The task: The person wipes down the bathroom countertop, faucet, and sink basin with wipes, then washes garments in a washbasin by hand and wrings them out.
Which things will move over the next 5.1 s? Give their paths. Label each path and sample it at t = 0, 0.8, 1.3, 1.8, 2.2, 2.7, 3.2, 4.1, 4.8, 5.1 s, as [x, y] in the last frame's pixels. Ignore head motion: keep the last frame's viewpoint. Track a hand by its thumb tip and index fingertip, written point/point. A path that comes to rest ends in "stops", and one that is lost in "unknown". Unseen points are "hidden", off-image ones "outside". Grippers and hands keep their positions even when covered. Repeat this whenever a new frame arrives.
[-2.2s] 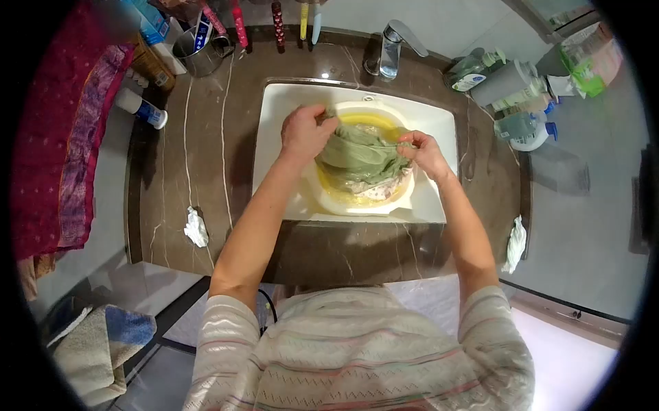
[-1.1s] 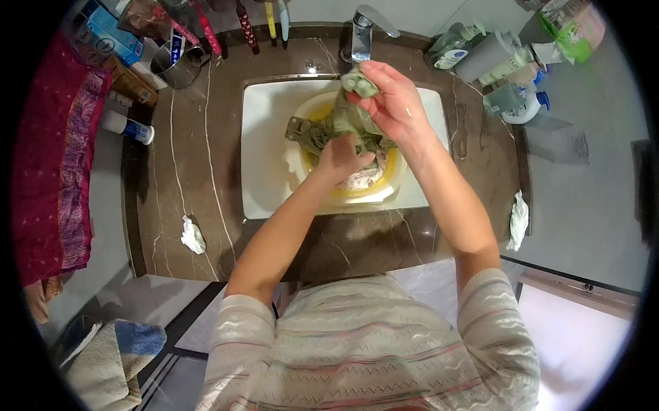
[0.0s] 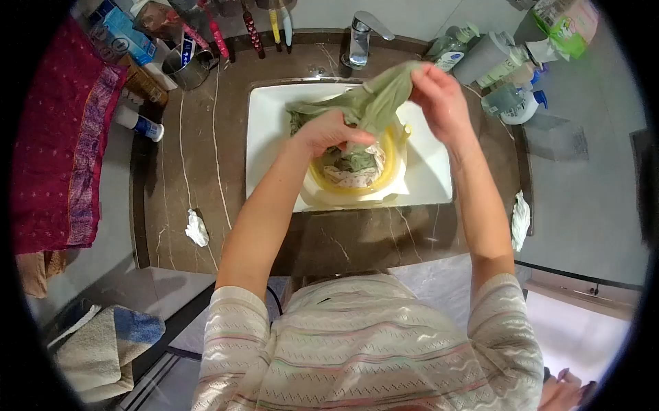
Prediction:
light green garment: [362, 107] [364, 143] [366, 139] [353, 138] [345, 137] [372, 58] [348, 144] [343, 141] [344, 143] [336, 137]
left hand: [373, 137]/[372, 128] [361, 128]/[371, 117] [336, 121]/[340, 114] unknown
right hand: [414, 72]/[405, 71] [400, 121]/[391, 114] [409, 119]/[407, 117] unknown

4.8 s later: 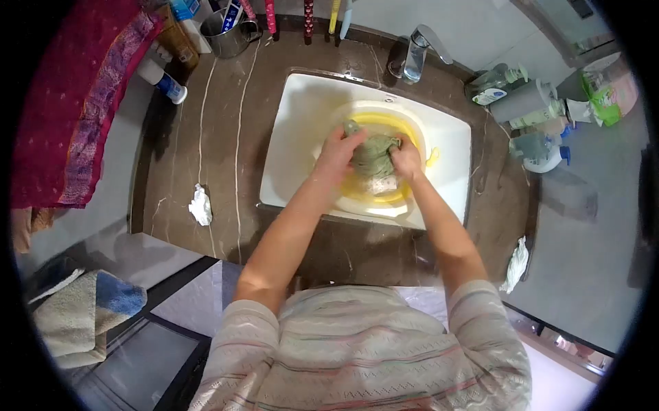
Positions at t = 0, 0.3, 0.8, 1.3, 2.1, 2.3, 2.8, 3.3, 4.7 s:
light green garment: [373, 152] [368, 145] [361, 176] [384, 158] [384, 160] [387, 147] [399, 160] [387, 173] [422, 49]
left hand: [363, 136]/[355, 129] [359, 144]/[363, 156] [349, 146]/[366, 151] [358, 148]/[386, 136] [377, 182]/[367, 157] [380, 146]/[373, 129] [428, 214]/[431, 203] [403, 214]/[408, 205] [404, 40]/[394, 35]
right hand: [388, 149]/[393, 139] [391, 161]/[382, 150] [394, 219]/[379, 214] [412, 129]/[378, 120] [378, 146]/[385, 136] [404, 133]/[410, 125] [376, 140]/[368, 149] [358, 162]/[356, 163] [472, 51]/[466, 51]

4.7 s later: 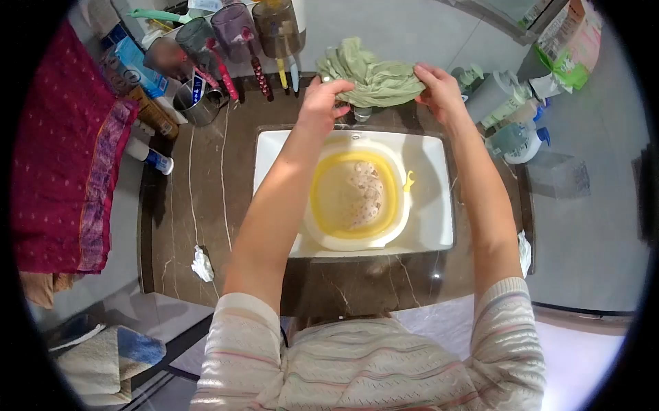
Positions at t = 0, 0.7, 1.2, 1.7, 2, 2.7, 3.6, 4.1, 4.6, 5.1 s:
small white floral garment: [364, 193] [364, 193] [346, 212] [337, 204] [344, 197] [338, 192] [348, 211] [357, 218] [353, 220] [291, 199]
left hand: [346, 81]/[339, 76] [325, 109]/[330, 120] [342, 191]/[349, 194] [330, 189]/[335, 188] [329, 186]/[330, 187] [332, 173]/[339, 176] [351, 225]/[358, 207] [367, 233]/[359, 225] [348, 229]/[345, 225] [301, 209]/[290, 208]
right hand: [415, 69]/[412, 70] [386, 160]/[384, 150] [343, 190]/[346, 196] [335, 196]/[337, 189] [359, 191]/[361, 182] [339, 195]/[337, 189] [358, 219]/[346, 206] [362, 215]/[356, 204] [354, 226]/[352, 217] [394, 211]/[400, 211]

